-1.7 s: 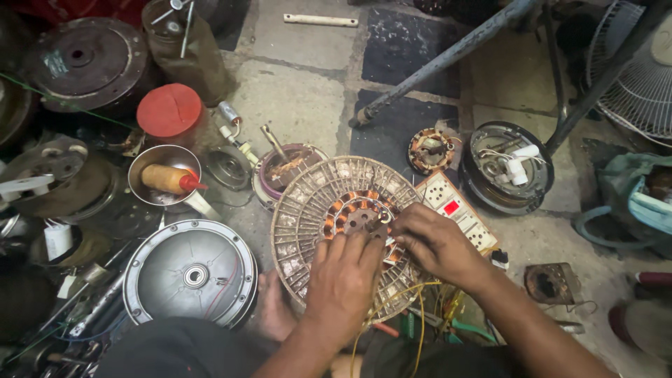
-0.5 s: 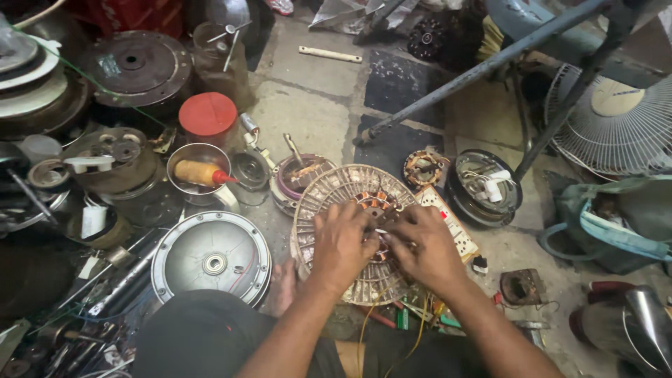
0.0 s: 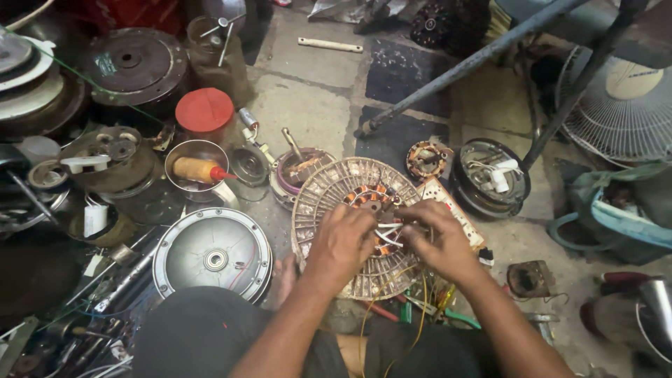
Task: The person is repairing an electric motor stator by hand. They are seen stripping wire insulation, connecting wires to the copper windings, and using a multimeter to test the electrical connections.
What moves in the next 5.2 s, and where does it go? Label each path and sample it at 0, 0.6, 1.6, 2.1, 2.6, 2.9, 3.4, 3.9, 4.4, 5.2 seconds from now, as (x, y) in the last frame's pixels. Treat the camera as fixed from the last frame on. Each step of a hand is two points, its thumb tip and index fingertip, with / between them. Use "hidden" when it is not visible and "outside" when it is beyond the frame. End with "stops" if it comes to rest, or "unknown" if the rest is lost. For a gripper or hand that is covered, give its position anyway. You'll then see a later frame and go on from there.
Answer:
left hand: (371, 238)/(373, 224) (380, 242)/(390, 222) (387, 237)/(389, 223) (388, 233)/(385, 226) (389, 234)/(387, 226) (388, 236)/(386, 225) (391, 238)/(391, 223) (387, 242)/(389, 225) stops

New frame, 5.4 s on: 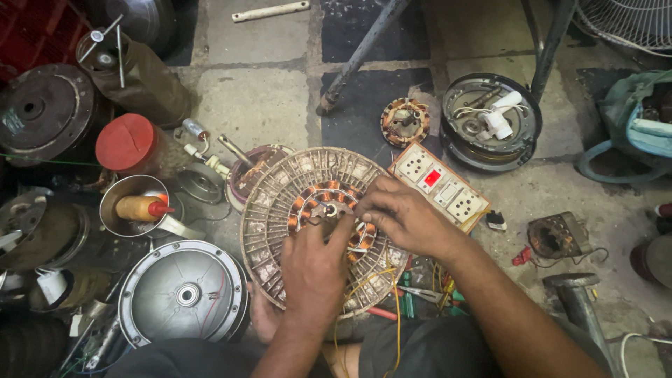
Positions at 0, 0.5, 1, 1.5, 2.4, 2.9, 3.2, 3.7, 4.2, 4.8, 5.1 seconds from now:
left hand: (342, 244)/(347, 216) (342, 238)/(347, 215) (350, 232)/(352, 215) (353, 232)/(352, 214) (331, 247)/(337, 228) (287, 272)/(291, 256) (330, 252)/(339, 239) (337, 231)/(331, 216) (335, 227)/(322, 212) (334, 232)/(330, 214) (336, 241)/(338, 215)
right hand: (366, 219)/(363, 214) (367, 219)/(363, 214) (366, 218)/(362, 213) (366, 214)/(365, 208) (373, 217)/(362, 208) (375, 245)/(375, 228) (361, 237)/(361, 224) (356, 232)/(356, 219) (366, 223)/(364, 216) (375, 217)/(371, 208) (377, 214)/(375, 203)

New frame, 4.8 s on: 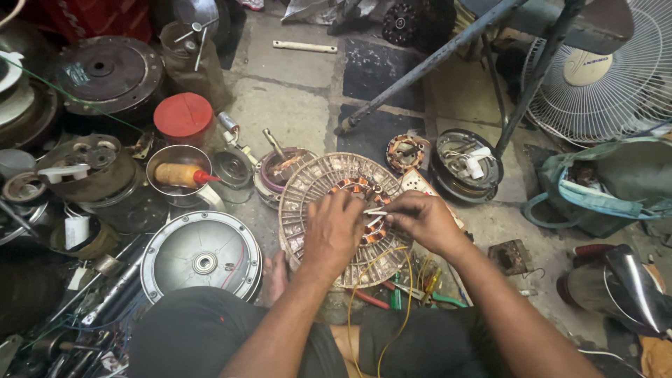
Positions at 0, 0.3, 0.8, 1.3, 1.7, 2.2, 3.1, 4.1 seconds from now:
left hand: (361, 223)/(362, 207) (365, 229)/(369, 208) (369, 229)/(372, 217) (373, 227)/(371, 221) (373, 226)/(370, 222) (371, 231)/(376, 214) (380, 229)/(384, 214) (378, 230)/(381, 223)
right hand: (390, 220)/(387, 212) (389, 219)/(389, 210) (385, 218)/(378, 211) (385, 219)/(379, 210) (392, 224)/(387, 213) (391, 228)/(386, 219) (402, 231)/(407, 214) (410, 240)/(401, 226)

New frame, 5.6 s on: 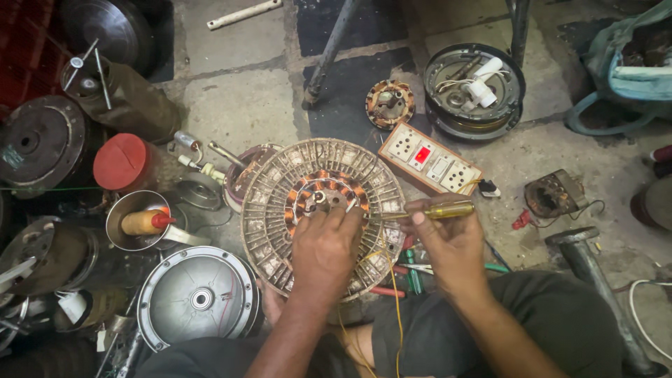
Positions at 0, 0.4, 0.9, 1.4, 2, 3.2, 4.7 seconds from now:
yellow-handled screwdriver: (430, 212) (422, 210) (415, 221) (422, 218) (417, 216) (410, 215) (407, 216)
left hand: (358, 225)/(356, 213) (357, 226)/(356, 214) (343, 232)/(358, 215) (346, 232)/(359, 215) (349, 234)/(350, 221) (350, 230)/(352, 214) (351, 231)/(347, 223)
right hand: (420, 216)/(433, 200) (409, 213)/(422, 200) (401, 226)/(420, 212) (407, 220)/(426, 209) (394, 215)/(409, 208) (393, 215)/(401, 208) (395, 213)/(402, 208)

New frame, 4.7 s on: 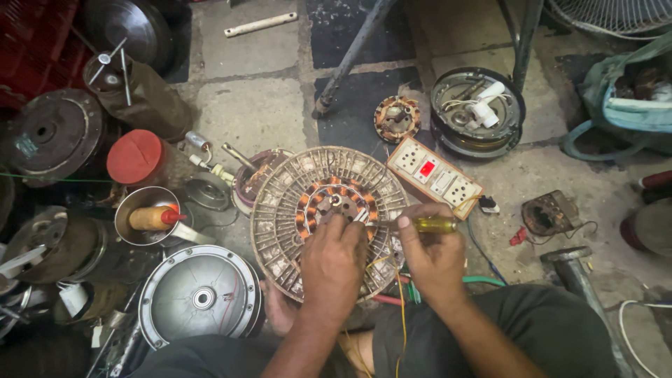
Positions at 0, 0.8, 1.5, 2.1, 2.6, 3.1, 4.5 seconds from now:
yellow-handled screwdriver: (419, 224) (420, 199) (369, 213) (366, 204) (371, 195) (368, 199) (448, 275)
pair of yellow test wires: (402, 301) (402, 301) (402, 301) (402, 301) (402, 301) (402, 301) (392, 344)
left hand: (363, 236)/(360, 228) (345, 245)/(342, 226) (334, 243)/(334, 224) (323, 242)/(319, 224) (341, 244)/(328, 214) (344, 245)/(334, 222) (341, 296)/(359, 288)
right hand: (406, 221)/(414, 216) (397, 206)/(398, 195) (364, 227)/(359, 215) (362, 223)/(361, 209) (368, 214)/(363, 195) (367, 221)/(362, 205) (396, 305)/(392, 298)

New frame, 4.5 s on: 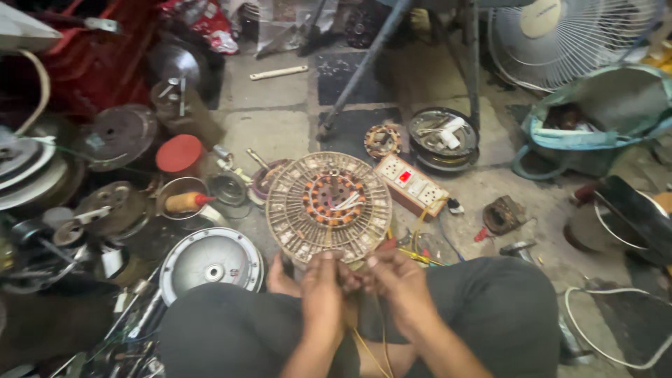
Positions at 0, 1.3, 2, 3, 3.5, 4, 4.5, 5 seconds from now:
pair of yellow test wires: (368, 296) (291, 293) (295, 295) (334, 273) stops
left hand: (330, 255)/(344, 253) (277, 263)/(279, 255) (279, 263)/(280, 255) (287, 217)/(285, 211) stops
right hand: (371, 261)/(369, 259) (426, 188)/(429, 180) (431, 206)/(433, 197) (378, 206)/(373, 204) (371, 204)/(367, 203) (373, 202)/(369, 200) (372, 201)/(369, 200) (365, 191)/(362, 190)

